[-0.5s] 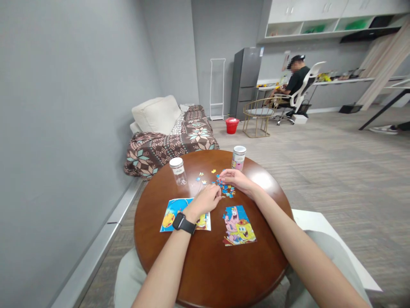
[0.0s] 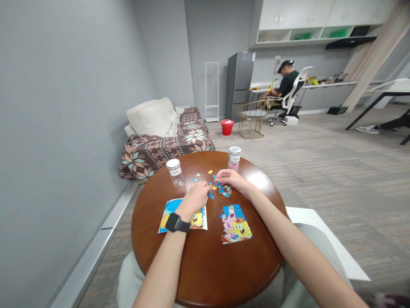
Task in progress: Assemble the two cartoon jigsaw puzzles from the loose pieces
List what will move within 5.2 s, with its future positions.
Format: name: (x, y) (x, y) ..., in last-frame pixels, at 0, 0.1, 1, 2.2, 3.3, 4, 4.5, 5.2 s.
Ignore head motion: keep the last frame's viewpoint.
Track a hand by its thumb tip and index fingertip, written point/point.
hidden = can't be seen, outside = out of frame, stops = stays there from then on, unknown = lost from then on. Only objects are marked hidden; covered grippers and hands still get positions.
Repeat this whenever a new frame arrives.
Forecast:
left hand: (205, 193)/(211, 195) (205, 193)/(210, 195) (209, 195)/(211, 196) (210, 199)/(213, 199) (213, 189)/(213, 189) (214, 192)/(210, 185) (215, 188)/(211, 186) (214, 185)/(214, 187)
right hand: (217, 182)/(218, 178) (217, 182)/(218, 179) (218, 182)/(216, 181) (221, 194)/(218, 194) (219, 182)/(217, 181) (217, 179)/(216, 180) (217, 183)/(217, 180) (218, 183)/(218, 179)

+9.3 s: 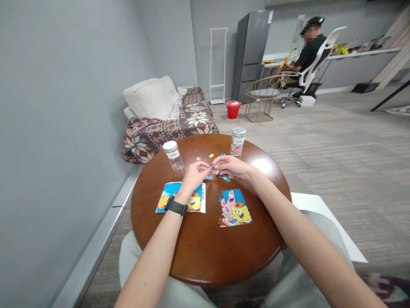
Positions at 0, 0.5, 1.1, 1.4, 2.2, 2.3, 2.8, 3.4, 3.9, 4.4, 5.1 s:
left hand: (210, 171)/(210, 170) (210, 180)/(209, 180) (214, 181)/(214, 180) (214, 182)/(214, 182) (217, 176)/(215, 174) stops
right hand: (215, 169)/(214, 165) (218, 164)/(217, 161) (221, 169)/(216, 165) (219, 172)/(214, 170) (219, 172)/(214, 172) (218, 172)/(214, 172) (215, 172)/(212, 171) (216, 174)/(212, 171) (216, 175)/(212, 172) (216, 176)/(212, 172) (215, 179)/(211, 173)

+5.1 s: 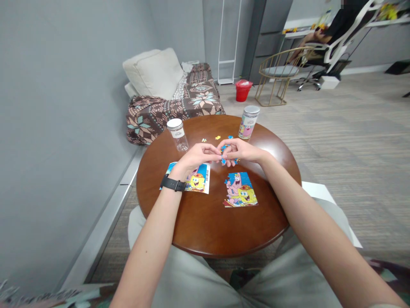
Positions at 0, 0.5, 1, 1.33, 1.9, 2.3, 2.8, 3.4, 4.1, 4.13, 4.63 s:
blue jigsaw piece: (224, 161) (223, 162) (215, 157) (213, 156) (216, 159) (218, 160) (218, 165) (215, 164) stops
left hand: (222, 160)/(220, 156) (223, 159)/(220, 157) (214, 159)/(214, 154) (211, 158)/(212, 155) (215, 162)/(215, 158) (215, 161)/(214, 159) (216, 164)/(214, 164) (212, 164)/(212, 165) (202, 157)/(203, 159) (202, 157)/(202, 159) (203, 154)/(201, 154)
right hand: (222, 160)/(218, 154) (222, 160)/(218, 154) (221, 162)/(217, 155) (221, 161)/(217, 157) (219, 164)/(219, 164) (220, 143)/(223, 153) (228, 153)/(227, 154) (235, 153)/(229, 151) (248, 144)/(242, 141) stops

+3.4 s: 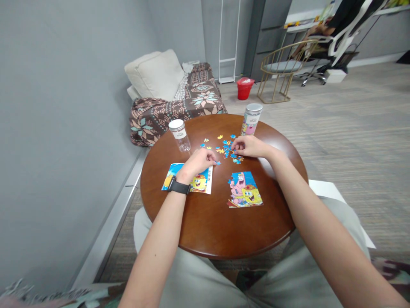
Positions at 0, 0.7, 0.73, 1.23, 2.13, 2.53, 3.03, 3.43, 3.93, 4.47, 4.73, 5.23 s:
blue and pink jigsaw piece: hidden hidden hidden hidden hidden hidden hidden (237, 146) (231, 144) (225, 165) (224, 164) (229, 173)
SpongeBob reference picture sheet: (188, 178) (188, 178) (188, 178) (188, 176) (193, 178) stops
left hand: (215, 164)/(215, 164) (205, 157)/(205, 159) (204, 157)/(205, 159) (206, 154)/(204, 154) (210, 166)/(209, 161) (213, 161)/(208, 163) stops
right hand: (238, 152)/(232, 150) (251, 142)/(245, 139) (251, 142)/(244, 140) (250, 142)/(244, 141) (247, 145)/(236, 139) (239, 143)/(230, 138) (239, 144)/(233, 140) (237, 147)/(236, 146) (233, 147)/(230, 145) (228, 168)/(226, 167) (228, 166)/(226, 168) (229, 172)/(229, 171)

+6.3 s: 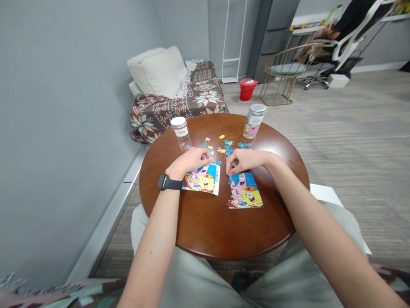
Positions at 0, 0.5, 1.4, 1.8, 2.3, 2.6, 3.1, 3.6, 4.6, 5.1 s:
left hand: (211, 161)/(208, 162) (211, 161)/(208, 162) (230, 180)/(224, 174) (231, 178)/(224, 174) (231, 177)/(225, 173) (233, 178)/(227, 175) (242, 193)/(242, 176) (242, 180)/(238, 178) (240, 175)/(238, 175) (204, 150)/(201, 154)
right hand: (230, 177)/(228, 177) (229, 178)/(228, 177) (236, 178)/(234, 172) (234, 179)/(233, 171) (235, 173)/(233, 171) (237, 151)/(233, 157) (237, 150)/(232, 156) (239, 150)/(232, 156) (240, 150)/(234, 155) (243, 152)/(236, 157)

